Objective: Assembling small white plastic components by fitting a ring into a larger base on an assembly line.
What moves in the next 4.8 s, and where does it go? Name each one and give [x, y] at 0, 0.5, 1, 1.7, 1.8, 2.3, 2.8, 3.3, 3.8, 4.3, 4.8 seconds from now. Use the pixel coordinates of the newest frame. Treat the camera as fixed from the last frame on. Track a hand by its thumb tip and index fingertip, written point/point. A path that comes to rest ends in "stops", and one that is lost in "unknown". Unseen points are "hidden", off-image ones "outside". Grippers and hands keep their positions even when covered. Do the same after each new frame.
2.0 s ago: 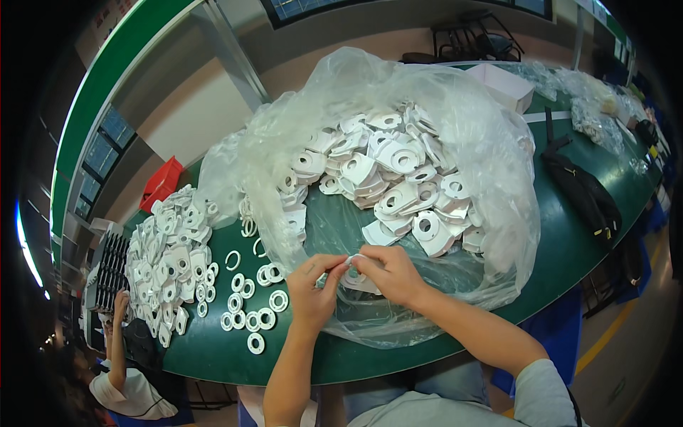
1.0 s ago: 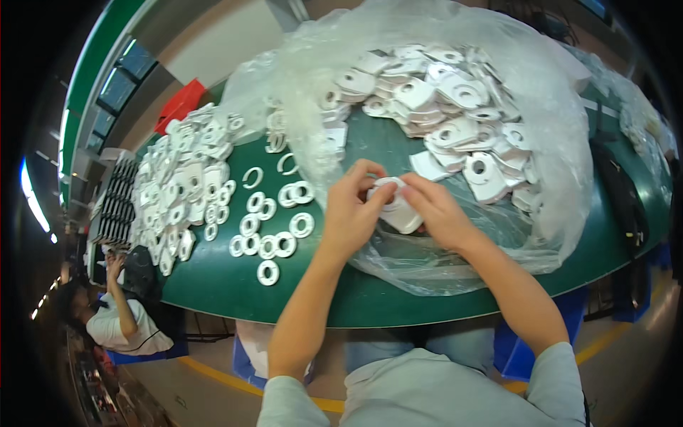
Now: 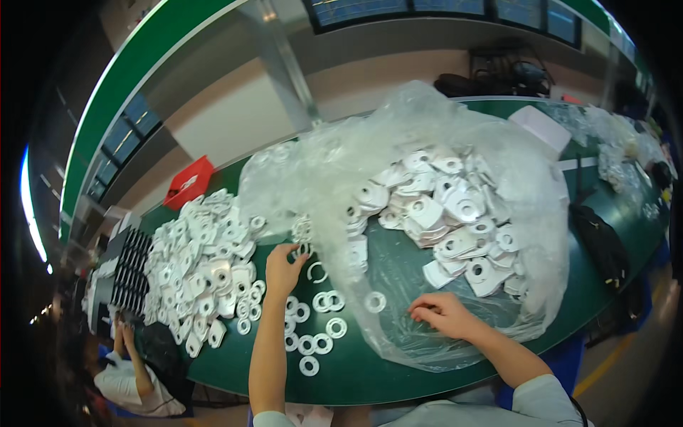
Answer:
white plastic base plate: hidden hidden [407, 231] [400, 290] [399, 292] [395, 294] [394, 301] [390, 302] [396, 297] [398, 295] [403, 299]
white split ring: [317, 272] [317, 272] [317, 272] [317, 272] [317, 272] [312, 274] [377, 303] [381, 299] [385, 294] [391, 289] [399, 289]
flat white plastic ring: [334, 301] [334, 301] [322, 300] [395, 283] [394, 285] [389, 289] [393, 295] [392, 299] [396, 294] [396, 289] [403, 292]
left hand: [299, 257]/[293, 249] [292, 265]/[289, 260] [319, 292]/[314, 286] [381, 314]/[393, 289] [381, 316]/[392, 291] [315, 280]/[302, 267] [372, 321]/[375, 288] [375, 317]/[384, 286] [382, 313]/[386, 277] [380, 297]/[380, 284] [385, 293]/[386, 285]
right hand: [416, 311]/[412, 312] [422, 219]/[429, 199] [413, 237]/[410, 223] [401, 292]/[393, 280] [401, 293]/[393, 282] [401, 287]/[391, 284] [400, 287]/[387, 294] [397, 291]/[384, 296] [396, 300]/[386, 292] [397, 299]/[391, 289] [400, 295]/[391, 294]

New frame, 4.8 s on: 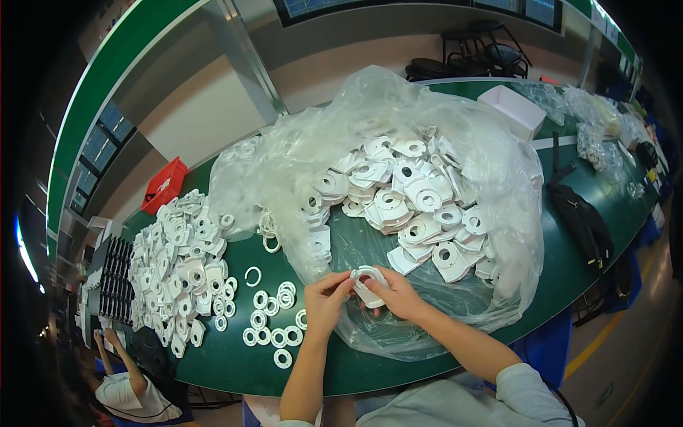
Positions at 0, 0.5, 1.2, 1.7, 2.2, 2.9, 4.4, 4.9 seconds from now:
white plastic base plate: [369, 286] [370, 285] [370, 287] [311, 303] hidden hidden hidden hidden
white split ring: [365, 276] [365, 276] [364, 280] [300, 301] hidden hidden hidden hidden
left hand: [351, 282]/[352, 273] [356, 282]/[356, 270] [367, 291]/[360, 273] [289, 293]/[288, 292] [180, 250]/[175, 249] [259, 239]/[255, 238] [284, 202]/[275, 180] [258, 170]/[243, 166]
right hand: [365, 282]/[357, 282] [371, 277]/[364, 281] [378, 267]/[366, 283] [376, 277]/[363, 287] [365, 287]/[358, 295] [362, 293]/[360, 296] stops

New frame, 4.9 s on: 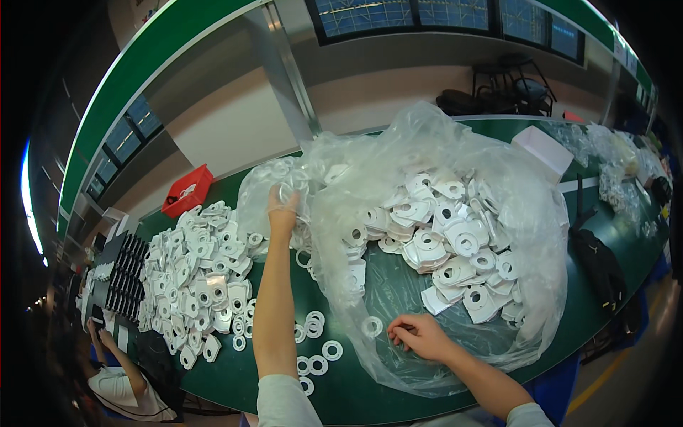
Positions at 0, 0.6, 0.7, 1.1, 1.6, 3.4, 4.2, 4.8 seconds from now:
white plastic base plate: [435, 299] [435, 299] [435, 299] [435, 299] [435, 299] [436, 295] [426, 320] [412, 329]
flat white plastic ring: [332, 350] [332, 350] [332, 350] [332, 350] [332, 350] [336, 346] [346, 338] [402, 322]
handful of white split rings: [285, 193] [293, 201] [299, 212] [304, 268] stops
left hand: [299, 191]/[283, 184] [302, 204]/[290, 189] [311, 212]/[295, 192] [281, 223]/[267, 214] [247, 228]/[246, 228] [339, 348]/[337, 341] [352, 346]/[343, 324] [401, 332]/[404, 312]
right hand: [397, 330]/[392, 332] [397, 330]/[392, 331] [397, 330]/[391, 331] [399, 328]/[394, 329] [400, 328]/[395, 330] [430, 312]/[435, 302] [427, 325]/[427, 307] [411, 321]/[400, 319]

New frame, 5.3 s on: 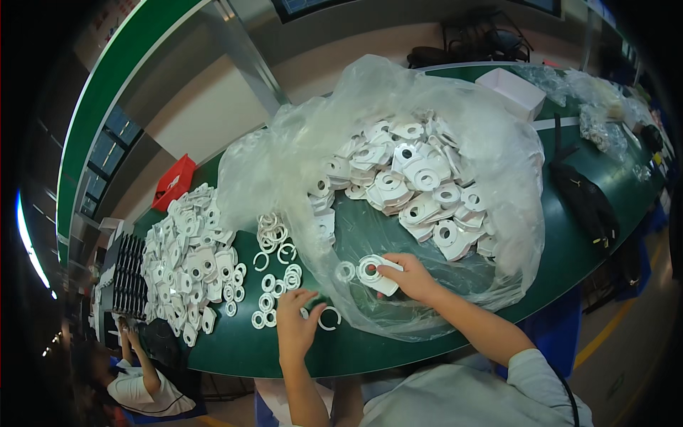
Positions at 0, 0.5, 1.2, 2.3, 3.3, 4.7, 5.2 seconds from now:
white split ring: [330, 318] [315, 295] [334, 263] [364, 277] [376, 261] [375, 269] [371, 266]
left hand: [324, 308]/[316, 292] [305, 289]/[309, 281] [327, 250]/[330, 242] [363, 267]/[363, 258] [362, 266]/[364, 256] [373, 272]/[370, 258] [371, 273]/[366, 255]
right hand: [378, 270]/[370, 270] [383, 259]/[372, 268] [382, 259]/[373, 272] [373, 285]/[365, 280] [378, 266]/[371, 266] [385, 259]/[378, 276] [384, 259]/[374, 271]

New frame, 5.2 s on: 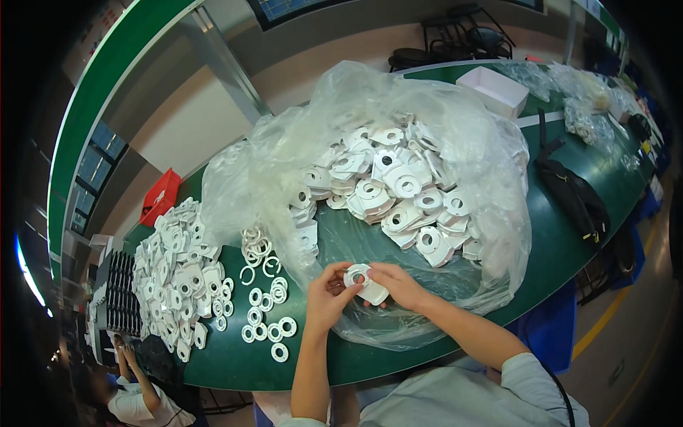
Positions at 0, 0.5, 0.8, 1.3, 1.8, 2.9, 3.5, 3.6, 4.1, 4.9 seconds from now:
white plastic base plate: [366, 284] [238, 297] [169, 284] hidden hidden hidden hidden hidden hidden hidden
white plastic base plate: [432, 246] [432, 246] [432, 246] [432, 246] [432, 248] [402, 245] [375, 277] [377, 282] [363, 280] [368, 278]
white split ring: [357, 278] [230, 298] hidden hidden hidden hidden hidden hidden hidden hidden
flat white plastic ring: [333, 285] [333, 285] [333, 285] [333, 285] hidden hidden [362, 268] [368, 273] [355, 273] [362, 269]
left hand: [358, 284]/[352, 267] [217, 295]/[220, 297] [180, 282]/[175, 276] [331, 300]/[320, 281] [348, 284]/[342, 273] [320, 293]/[306, 280] [348, 269]/[345, 259] [357, 272]/[354, 261] [352, 275]/[345, 265] [248, 305]/[244, 301]
right hand: [371, 270]/[361, 282] [384, 264]/[370, 279] [362, 298]/[361, 291] [374, 273]/[375, 274] [433, 240]/[437, 230] [411, 244]/[407, 235] [367, 262]/[357, 276] [365, 271]/[356, 286] [364, 277]/[354, 272] [371, 263]/[361, 269]

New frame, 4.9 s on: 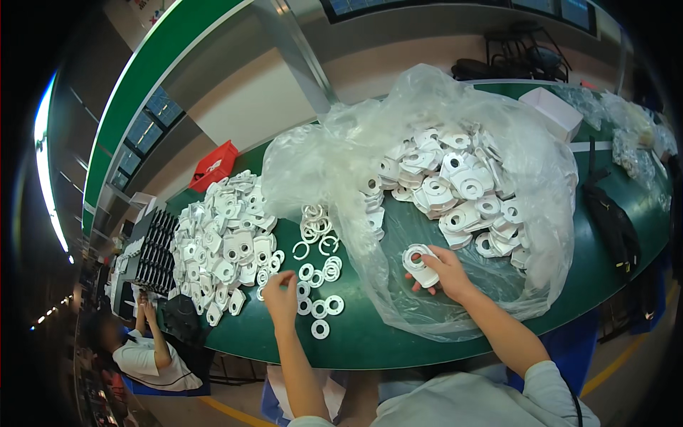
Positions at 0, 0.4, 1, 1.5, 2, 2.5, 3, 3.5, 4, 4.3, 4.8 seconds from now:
white plastic base plate: [422, 266] [419, 264] [414, 273] [414, 273] [418, 261] [420, 267] [420, 268] [418, 277] [417, 275] [417, 268] [394, 264]
white split ring: [300, 251] [300, 242] [410, 261] [410, 264] [417, 250] [417, 256] [416, 257] [414, 267] [413, 267] [414, 261] [386, 256]
flat white plastic ring: [416, 257] [412, 257] [405, 267] [406, 266] [413, 253] [417, 260] [416, 261] [413, 271] [412, 269] [412, 262] [387, 256]
left hand: [294, 277]/[291, 273] [304, 256]/[301, 253] [398, 286]/[414, 272] [398, 289]/[416, 275] [392, 263]/[400, 249] [402, 262]/[404, 251] [402, 262]/[402, 254] [406, 266]/[409, 259] [413, 278]/[411, 254] [415, 274]/[412, 250] [382, 271]/[379, 258]
right hand: [426, 252]/[414, 258] [425, 250]/[411, 254] [419, 252]/[407, 265] [417, 254]/[407, 266] [419, 254]/[411, 250] [423, 259]/[411, 256] [428, 256]/[414, 256] [419, 265]/[417, 273] [428, 254]/[416, 266] [421, 265]/[417, 262] [425, 263]/[415, 255]

